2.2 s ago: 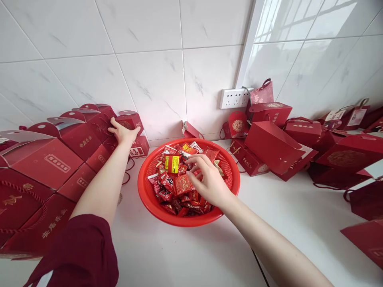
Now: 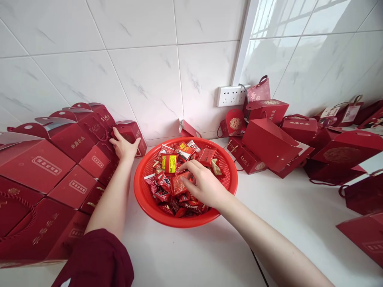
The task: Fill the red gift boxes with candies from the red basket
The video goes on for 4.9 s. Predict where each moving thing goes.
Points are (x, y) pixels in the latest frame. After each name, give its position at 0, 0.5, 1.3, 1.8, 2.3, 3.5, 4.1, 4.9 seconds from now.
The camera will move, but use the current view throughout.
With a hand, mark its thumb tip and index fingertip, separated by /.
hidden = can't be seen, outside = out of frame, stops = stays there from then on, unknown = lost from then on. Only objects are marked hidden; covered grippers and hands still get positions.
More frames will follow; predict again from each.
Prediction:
large red gift box with white cartoon panel: (276, 147) (276, 147) (276, 147) (276, 147) (276, 147) (276, 147) (276, 147) (267, 145)
left hand: (140, 141)/(114, 129) (142, 149)/(137, 141) (140, 139)/(127, 124) (139, 133)/(125, 122) (133, 124)/(120, 113) (134, 130)/(133, 121) (139, 124)/(132, 118) (223, 223)/(222, 206)
right hand: (183, 178)/(179, 174) (183, 180)/(179, 176) (182, 182)/(178, 178) (182, 183)/(178, 178) (182, 184)/(178, 179) (182, 185)/(177, 182) (203, 173)/(198, 165) (278, 139)/(272, 131)

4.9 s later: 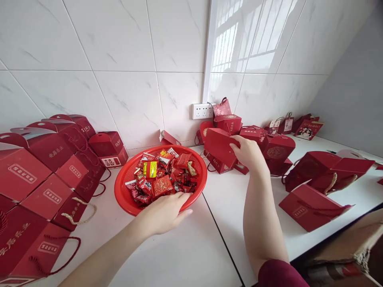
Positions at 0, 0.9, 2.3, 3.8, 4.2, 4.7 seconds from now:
large red gift box with white cartoon panel: (226, 149) (246, 152) (236, 158) stops
left hand: (193, 210)/(195, 200) (189, 210)/(190, 203) (159, 179)/(160, 163) (148, 178)/(157, 169) (142, 167)/(135, 167) (153, 170)/(142, 181)
right hand: (231, 144)/(228, 139) (236, 154)/(237, 151) (170, 164)/(167, 160) (173, 171)/(182, 175) (174, 163)/(182, 175) (173, 163)/(182, 173)

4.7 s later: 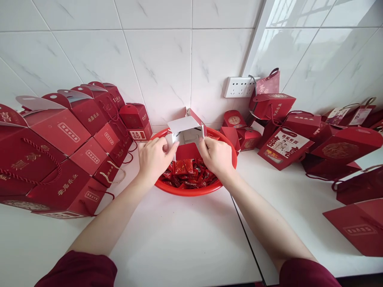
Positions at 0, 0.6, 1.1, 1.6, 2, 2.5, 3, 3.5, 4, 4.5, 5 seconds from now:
small red gift box with white interior: (187, 142) (184, 145) (180, 147) (181, 142) (190, 142) (190, 148) (188, 146) (195, 161) (192, 147) (169, 126) (174, 129)
left hand: (177, 144)/(166, 154) (170, 146)/(161, 155) (168, 143)/(164, 150) (171, 141)/(167, 149) (182, 151)/(182, 150) (189, 162)/(189, 165) (186, 153)/(185, 146) (190, 168)/(195, 147) (187, 162)/(195, 139) (175, 142)/(154, 117) (180, 145)/(161, 120)
right hand: (201, 140)/(209, 152) (195, 144)/(203, 150) (178, 169)/(180, 158) (186, 156)/(187, 162) (187, 153)/(184, 158) (201, 139)/(198, 127) (196, 147)/(193, 142) (201, 146)/(195, 146) (203, 139)/(193, 136) (207, 137)/(203, 136) (191, 187)/(183, 193)

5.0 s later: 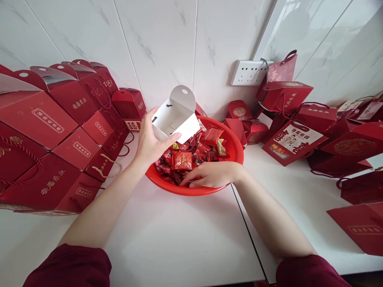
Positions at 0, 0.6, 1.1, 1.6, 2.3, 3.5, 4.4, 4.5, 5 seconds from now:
small red gift box with white interior: (174, 119) (178, 121) (178, 121) (176, 120) (169, 116) (165, 114) (164, 113) (171, 117) (201, 161)
red and white candy packet: hidden hidden hidden hidden hidden hidden (190, 164) (201, 160) (211, 152)
left hand: (181, 138)/(160, 108) (182, 139)/(164, 110) (181, 139)/(164, 111) (180, 137)/(162, 110) (171, 129)/(153, 107) (161, 122)/(148, 111) (164, 125)/(148, 107) (176, 137)/(156, 107) (191, 181)/(203, 141)
right hand: (193, 185)/(184, 191) (203, 165)/(193, 162) (196, 151)/(193, 157) (191, 153)/(197, 160) (193, 156)/(199, 164) (158, 165)/(158, 169) (188, 169)/(191, 168) (201, 169)/(202, 168) (225, 150)/(208, 146)

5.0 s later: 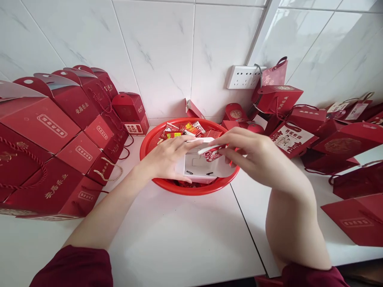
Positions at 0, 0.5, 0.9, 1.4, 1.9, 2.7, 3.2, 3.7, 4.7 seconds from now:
small red gift box with white interior: (202, 162) (203, 158) (202, 157) (183, 125) (192, 134) (176, 121) (176, 121) (178, 123) (180, 127)
red and white candy packet: (212, 152) (216, 144) (219, 137) (224, 127) (232, 120) (208, 168) stops
left hand: (192, 181)/(203, 142) (193, 176)/(206, 145) (194, 174)/(207, 147) (186, 145)/(170, 114) (191, 152)/(178, 116) (179, 137)/(160, 112) (179, 138)/(161, 113) (180, 139)/(163, 114) (182, 141)/(167, 117)
right hand: (225, 150)/(209, 147) (205, 157)/(191, 150) (201, 159)/(192, 151) (228, 131)/(222, 123) (241, 125)/(234, 114) (225, 142)/(221, 146) (219, 141)/(214, 141) (209, 153)/(199, 156) (229, 135)/(221, 132)

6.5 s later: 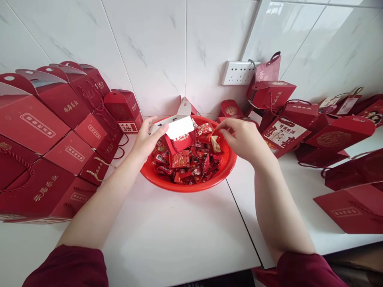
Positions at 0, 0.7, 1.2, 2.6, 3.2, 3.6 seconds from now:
shiny red candy packet with white print: hidden hidden hidden (187, 174) (184, 173) (191, 159)
right hand: (224, 130)/(216, 131) (210, 149)/(204, 150) unknown

